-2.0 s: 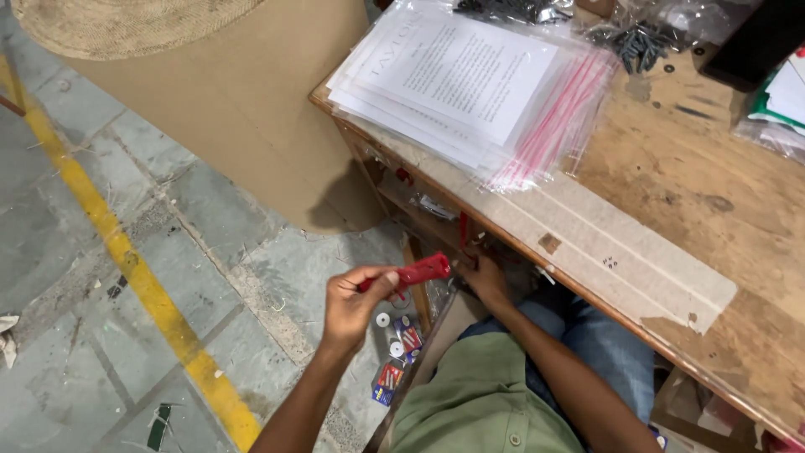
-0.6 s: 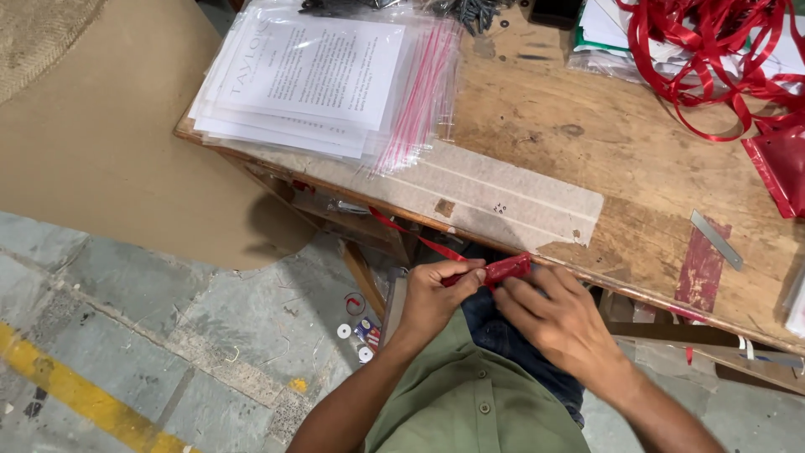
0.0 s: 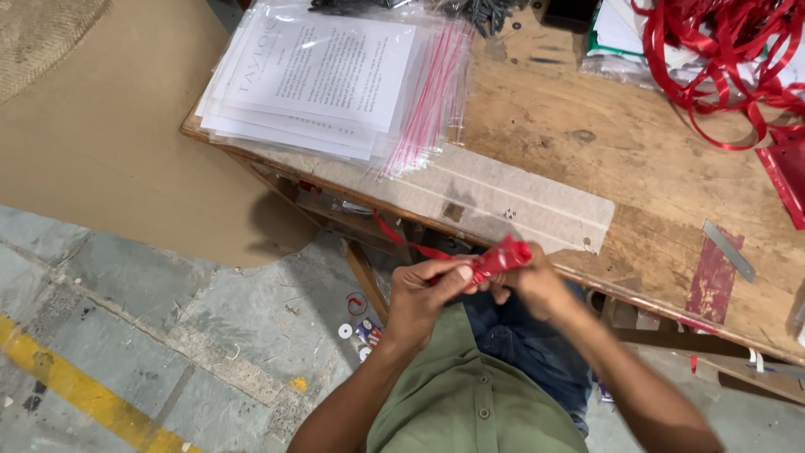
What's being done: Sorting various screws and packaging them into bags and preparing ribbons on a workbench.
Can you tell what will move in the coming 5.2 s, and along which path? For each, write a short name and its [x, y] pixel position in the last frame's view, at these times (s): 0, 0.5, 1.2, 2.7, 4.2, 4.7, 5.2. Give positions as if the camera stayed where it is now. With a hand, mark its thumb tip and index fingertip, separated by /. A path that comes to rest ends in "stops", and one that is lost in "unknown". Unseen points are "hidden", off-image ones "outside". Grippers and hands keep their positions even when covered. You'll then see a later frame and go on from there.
rolled red plastic pouch: [488, 263] [478, 251] [464, 282] [512, 195] [510, 208] [515, 211] [517, 213]
long red satin ribbon: [421, 249] [424, 243] [416, 239] [446, 242] [414, 253] [411, 242] [396, 248]
left hand: [471, 279]/[478, 268] [457, 253]/[466, 251] [464, 268]/[474, 269] [499, 246]/[504, 226] [513, 237]/[512, 225] [508, 202]/[516, 204] [511, 207]/[518, 205]
right hand: [490, 278]/[480, 277] [507, 292]/[491, 267] [494, 285]/[476, 264] [523, 223]/[522, 203] [529, 201]/[524, 196] [527, 204]/[523, 195] [531, 208]/[514, 193]

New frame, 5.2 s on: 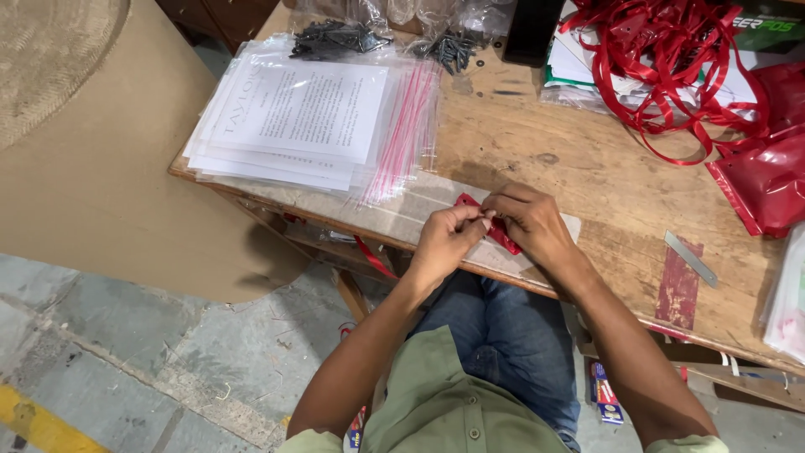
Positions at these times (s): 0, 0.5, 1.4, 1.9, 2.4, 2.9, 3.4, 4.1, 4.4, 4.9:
rolled red plastic pouch: [493, 225] [484, 222] [476, 217] [473, 201] [476, 219] [485, 220] [493, 230] [491, 233] [488, 228] [478, 208]
long red satin ribbon: [380, 264] [384, 274] [385, 273] [378, 259] [377, 261] [389, 263] [386, 268] [386, 263] [382, 260] [428, 242]
left hand: [487, 220]/[494, 218] [479, 221]/[475, 210] [470, 212]/[469, 201] [472, 211]/[478, 209] [473, 212]/[479, 209] [476, 231]/[477, 223] [476, 229]/[476, 222] [472, 229]/[474, 224] [470, 225]/[471, 220] [474, 193]/[475, 200]
right hand: [505, 220]/[487, 206] [479, 202]/[472, 198] [481, 230]/[483, 205] [489, 226]/[487, 207] [479, 225]/[485, 202] [504, 205]/[501, 207] [504, 219]/[506, 212] [506, 219]/[511, 211] [506, 215]/[508, 209] [509, 228]/[496, 213]

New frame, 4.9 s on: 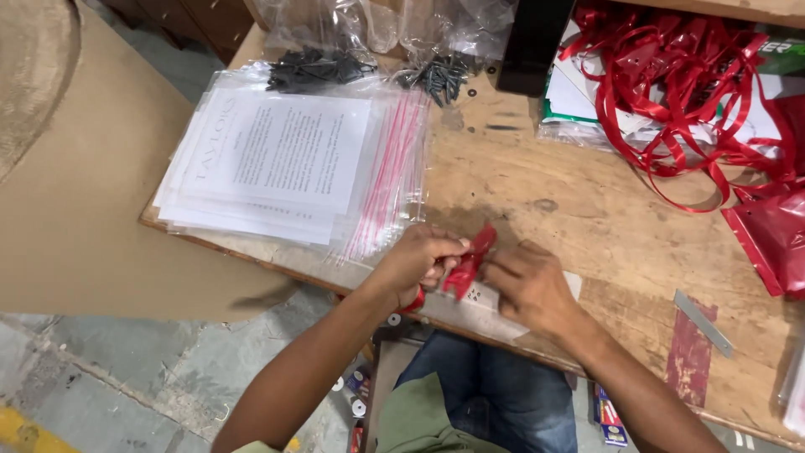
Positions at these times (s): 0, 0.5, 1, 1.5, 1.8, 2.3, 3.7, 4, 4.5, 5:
rolled red plastic pouch: [469, 263] [476, 278] [491, 272] [490, 265] [492, 267] [486, 237] [487, 231] [527, 148] [529, 126] [529, 126]
long red satin ribbon: [414, 303] [442, 281] [471, 259] [383, 280] [380, 286] [362, 293] [371, 310] [485, 228] [456, 214] [509, 253]
metal cutter blade: [703, 322] [703, 322] [703, 322] [703, 322] [703, 322] [703, 322] [703, 322] [703, 322] [717, 319] [731, 316]
left hand: [464, 246]/[466, 252] [476, 266]/[485, 269] [476, 266]/[473, 257] [486, 260]/[496, 248] [488, 263]/[495, 252] [477, 240]/[484, 241] [483, 247]/[481, 241] [448, 282]/[449, 269] [463, 307]/[461, 296] [476, 364]/[475, 339]
right hand: [505, 286]/[489, 271] [503, 256]/[483, 241] [495, 251]/[487, 245] [493, 246]/[493, 256] [491, 252]/[489, 249] [499, 261]/[493, 238] [488, 250]/[500, 225] [543, 180]/[535, 155] [631, 199]/[635, 174] [692, 370]/[730, 329]

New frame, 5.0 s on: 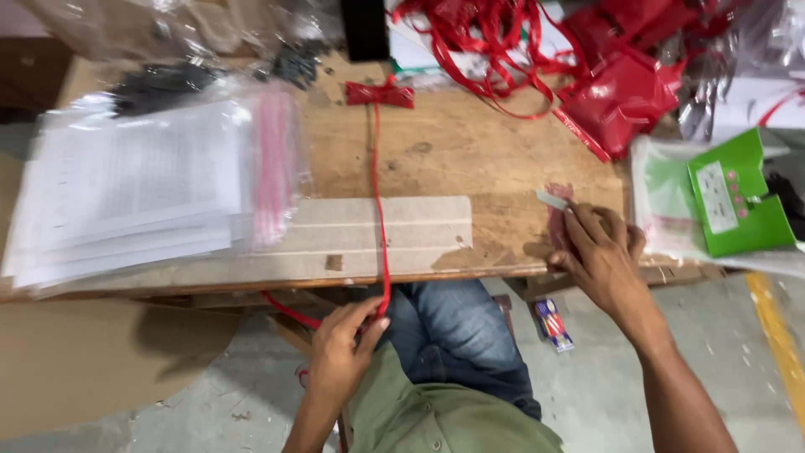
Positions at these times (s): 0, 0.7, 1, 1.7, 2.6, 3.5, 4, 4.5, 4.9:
short red ribbon remnant: hidden hidden hidden hidden hidden hidden hidden [316, 355] [232, 422]
metal cutter blade: [560, 204] [513, 273] [399, 308] [379, 372] [383, 340] [396, 338] [407, 339] [477, 218] [433, 216]
left hand: [385, 319]/[378, 298] [375, 347]/[371, 335] [388, 361]/[381, 351] [378, 362]/[373, 314] [388, 330]/[378, 325] [384, 314]/[378, 312] [386, 324]/[388, 319] [297, 368]/[295, 344] [183, 406]/[209, 404]
right hand: [553, 256]/[566, 215] [544, 290]/[534, 269] [430, 315]/[422, 303] [398, 357]/[392, 361] [403, 344]/[395, 348] [425, 354]/[425, 361] [431, 357]/[436, 368] [506, 217]/[505, 212] [463, 203]/[464, 190]

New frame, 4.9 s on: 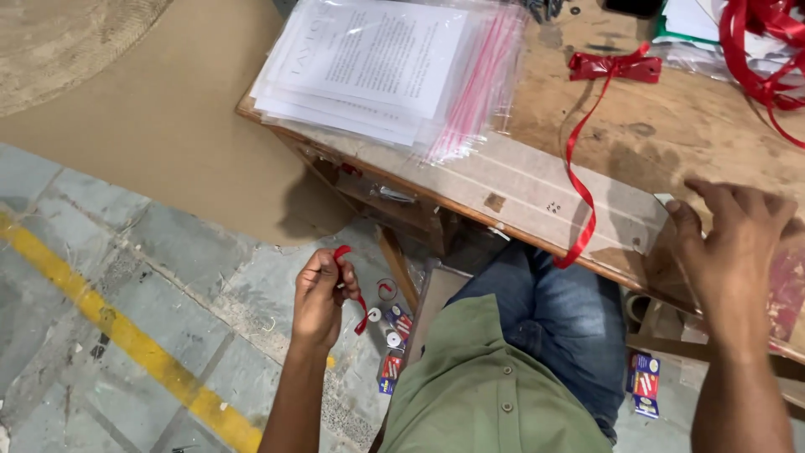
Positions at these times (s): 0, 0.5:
short red ribbon remnant: [355, 289] [360, 248]
left hand: [327, 254]/[343, 264] [349, 256]/[359, 265]
right hand: [684, 210]/[694, 196] [641, 113]/[646, 51]

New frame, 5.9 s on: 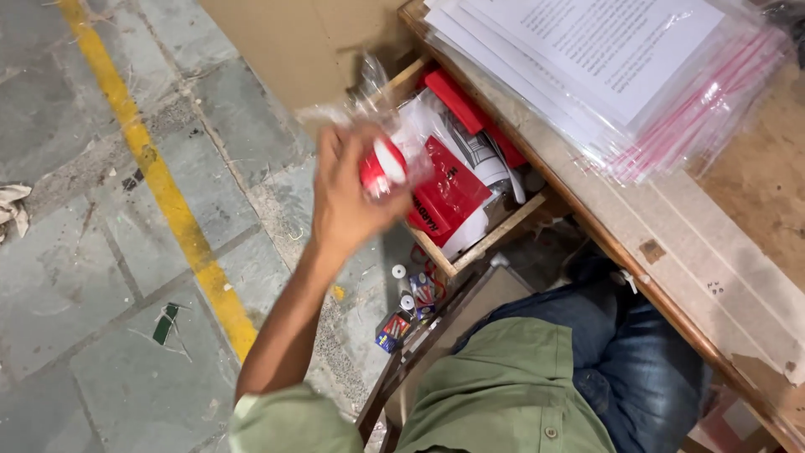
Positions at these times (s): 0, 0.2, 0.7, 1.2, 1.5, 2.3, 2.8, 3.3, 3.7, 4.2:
red ribbon spool with white core: [387, 162] [505, 332] [566, 361] [547, 353] [546, 346] [609, 367] [593, 369] [591, 348] [603, 328] [626, 356]
clear plastic wrapper with red ribbon spool: [370, 164] [494, 332] [550, 354] [533, 346] [533, 336] [415, 137] [388, 157] stops
left hand: [402, 190]/[377, 133] [514, 369]/[525, 309] [546, 418]/[552, 353] [555, 388]/[545, 336] [542, 362]/[543, 323] [420, 155]/[408, 118] [450, 235]/[393, 190] [571, 343]/[579, 290] [594, 326]/[606, 322] [612, 345]/[634, 345]
right hand: [776, 374]/[766, 351] [643, 407]/[627, 379] [563, 390]/[593, 323] [560, 373]/[580, 324] [557, 376]/[580, 321] [614, 375]/[643, 361] [594, 374]/[621, 352] [591, 365]/[612, 335] [624, 379]/[634, 356] [644, 393]/[649, 366]

